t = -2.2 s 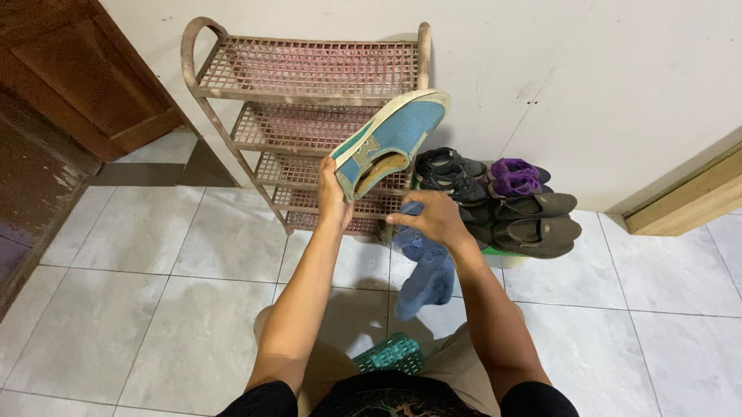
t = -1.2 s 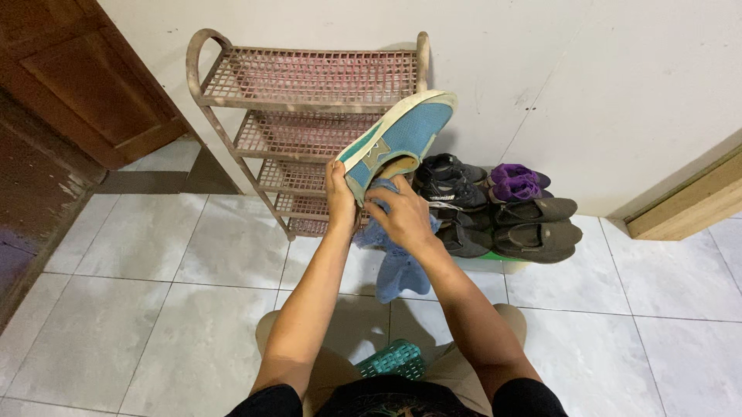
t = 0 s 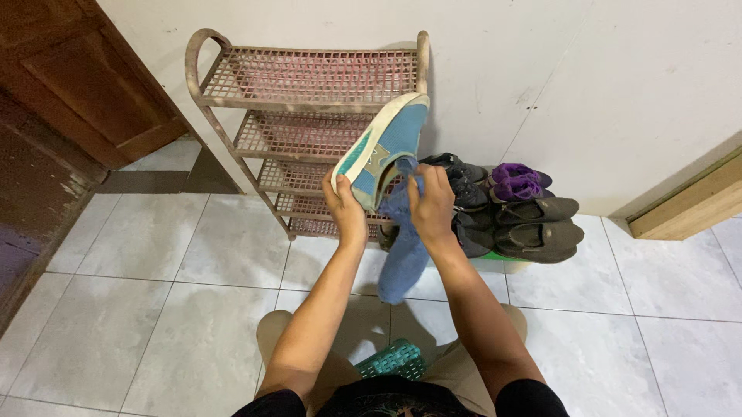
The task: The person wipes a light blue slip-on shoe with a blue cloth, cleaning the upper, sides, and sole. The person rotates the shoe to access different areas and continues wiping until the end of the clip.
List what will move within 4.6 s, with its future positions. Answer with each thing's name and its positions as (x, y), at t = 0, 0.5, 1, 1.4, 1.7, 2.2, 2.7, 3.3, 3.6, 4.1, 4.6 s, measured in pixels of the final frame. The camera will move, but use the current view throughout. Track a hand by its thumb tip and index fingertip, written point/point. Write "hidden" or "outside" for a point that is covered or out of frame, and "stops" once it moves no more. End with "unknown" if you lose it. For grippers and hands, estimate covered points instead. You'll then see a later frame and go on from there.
light blue slip-on shoe: (383, 148) (386, 158) (376, 155) (373, 149) (382, 150) (369, 148) (378, 155) (379, 156) (375, 158) (381, 171) (377, 186)
blue cloth: (403, 241) (392, 251) (396, 271) (401, 255) (397, 257) (402, 262) (404, 242) (396, 279) (406, 263) (417, 252) (429, 215)
left hand: (338, 177)/(340, 168) (347, 182)/(346, 173) (330, 179)/(330, 168) (323, 176)/(328, 167) (332, 176)/(335, 165) (318, 173)/(326, 162) (335, 187)/(334, 175) (332, 187)/(333, 176) (321, 191)/(331, 179) (325, 202)/(347, 191) (319, 214)/(338, 202)
right hand: (412, 178)/(416, 168) (397, 182)/(397, 176) (383, 196)/(381, 190) (394, 182)/(405, 167) (381, 183)/(388, 174) (392, 202)/(391, 190) (389, 186)/(393, 175) (380, 200)/(378, 193) (380, 224)/(374, 217) (412, 173)/(422, 162) (438, 158)/(447, 150)

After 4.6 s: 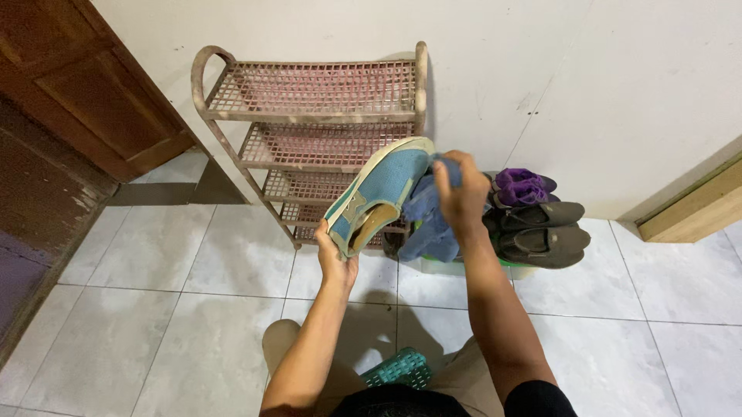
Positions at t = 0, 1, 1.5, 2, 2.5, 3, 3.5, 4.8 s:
light blue slip-on shoe: (378, 192) (388, 200) (398, 196) (391, 194) (391, 186) (388, 183) (396, 177) (385, 174)
blue cloth: (429, 220) (426, 245) (437, 255) (432, 242) (408, 263) (409, 266) (404, 275) (411, 253)
left hand: (321, 222)/(340, 209) (341, 221)/(368, 227) (365, 226)/(359, 203) (351, 206)/(355, 196) (347, 200)/(352, 192) (345, 199)/(350, 191) (345, 202)/(354, 196) (363, 217)/(345, 201)
right hand: (436, 163)/(445, 155) (438, 170)/(430, 166) (450, 166)/(443, 176) (424, 168)/(433, 168) (398, 190)/(404, 185) (374, 220)/(379, 212) (404, 194)/(407, 191) (390, 200)/(395, 191)

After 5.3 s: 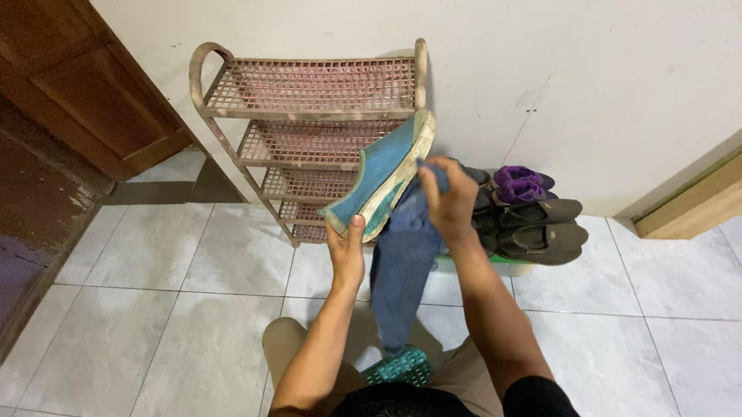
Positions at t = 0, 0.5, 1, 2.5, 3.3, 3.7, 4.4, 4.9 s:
light blue slip-on shoe: (383, 174) (382, 174) (376, 176) (376, 184) (371, 188) (376, 191) (372, 188) (373, 179)
blue cloth: (403, 257) (406, 235) (394, 274) (419, 249) (417, 245) (414, 253) (413, 264) (404, 256)
left hand: (357, 217)/(341, 202) (358, 214)/(350, 200) (349, 204)/(353, 198) (367, 203)/(384, 195) (373, 201)/(381, 201) (380, 203)/(387, 199) (367, 200)/(378, 200) (384, 206)/(386, 209)
right hand: (422, 170)/(429, 162) (392, 193)/(397, 187) (393, 202)/(395, 193) (410, 190)/(412, 184) (432, 167)/(431, 164) (410, 170)/(411, 169) (391, 207)/(400, 190) (403, 215)/(403, 203)

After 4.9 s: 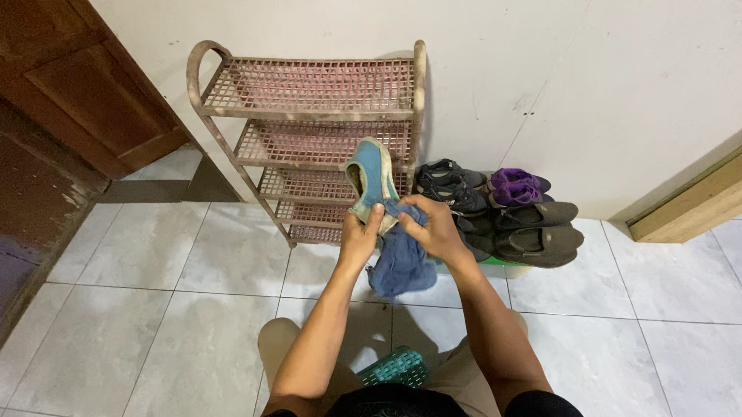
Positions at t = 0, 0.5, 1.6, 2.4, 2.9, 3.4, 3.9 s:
light blue slip-on shoe: (371, 180) (375, 170) (341, 175) (333, 151) (351, 176) (336, 171) (357, 157)
blue cloth: (401, 257) (403, 248) (413, 222) (402, 213) (411, 195) (402, 202) (413, 217)
left hand: (381, 207)/(384, 210) (388, 207)/(380, 202) (336, 189)/(351, 180) (341, 166)/(356, 169) (349, 185)/(369, 183) (336, 179)/(355, 174) (338, 169)/(361, 163)
right hand: (400, 216)/(401, 204) (395, 188)/(394, 184) (467, 176)/(451, 169) (429, 185)/(415, 177) (433, 172)/(427, 163) (424, 184)/(425, 188) (414, 186)/(403, 190)

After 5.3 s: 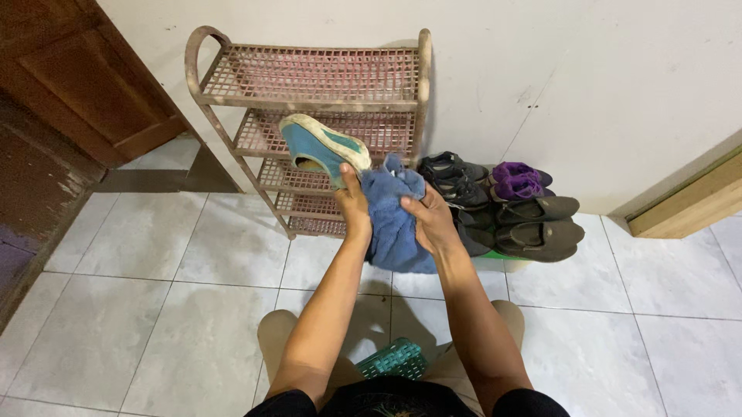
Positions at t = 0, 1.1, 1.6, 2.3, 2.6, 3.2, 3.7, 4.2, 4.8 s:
light blue slip-on shoe: (325, 147) (353, 129) (357, 137) (366, 149) (369, 144) (352, 147) (374, 151) (364, 146) (372, 153)
blue cloth: (394, 218) (396, 246) (385, 240) (422, 205) (422, 211) (415, 245) (437, 201) (428, 225) (440, 211)
left hand: (345, 164)/(357, 165) (371, 161)/(383, 156) (369, 158)/(377, 155) (368, 185)/(373, 178) (376, 189)/(378, 178) (360, 182)/(364, 175) (383, 202)/(380, 196) (374, 192)/(373, 193) (376, 195)/(379, 190)
right hand: (403, 201)/(401, 176) (394, 215)/(383, 204) (384, 222)/(378, 218) (413, 145)/(411, 137) (406, 148)/(404, 132) (397, 197)/(400, 194) (398, 150)/(405, 139) (391, 205)/(392, 190) (401, 169)/(403, 155)

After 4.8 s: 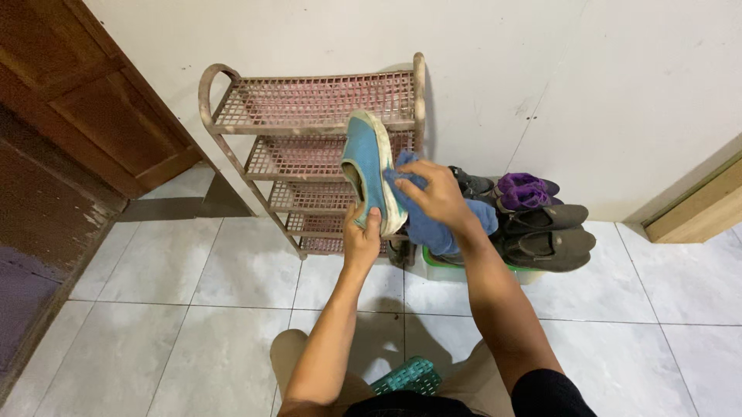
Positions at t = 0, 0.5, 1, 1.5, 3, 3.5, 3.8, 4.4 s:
light blue slip-on shoe: (371, 170) (372, 180) (373, 214) (372, 194) (349, 173) (350, 172) (354, 178) (376, 185)
blue cloth: (438, 222) (403, 238) (413, 254) (430, 241) (425, 236) (421, 244) (440, 224) (425, 226)
left hand: (376, 210)/(380, 205) (375, 202)/(388, 206) (395, 216)/(384, 214) (401, 218)/(397, 203) (388, 217)/(396, 200) (385, 215)/(390, 206) (389, 215)/(391, 197) (390, 206)/(392, 195)
right hand: (398, 184)/(400, 171) (394, 220)/(396, 208) (420, 201)/(422, 195) (423, 194)/(427, 182) (410, 197)/(408, 182) (394, 213)/(389, 199) (413, 191)/(411, 175) (419, 191)/(420, 174)

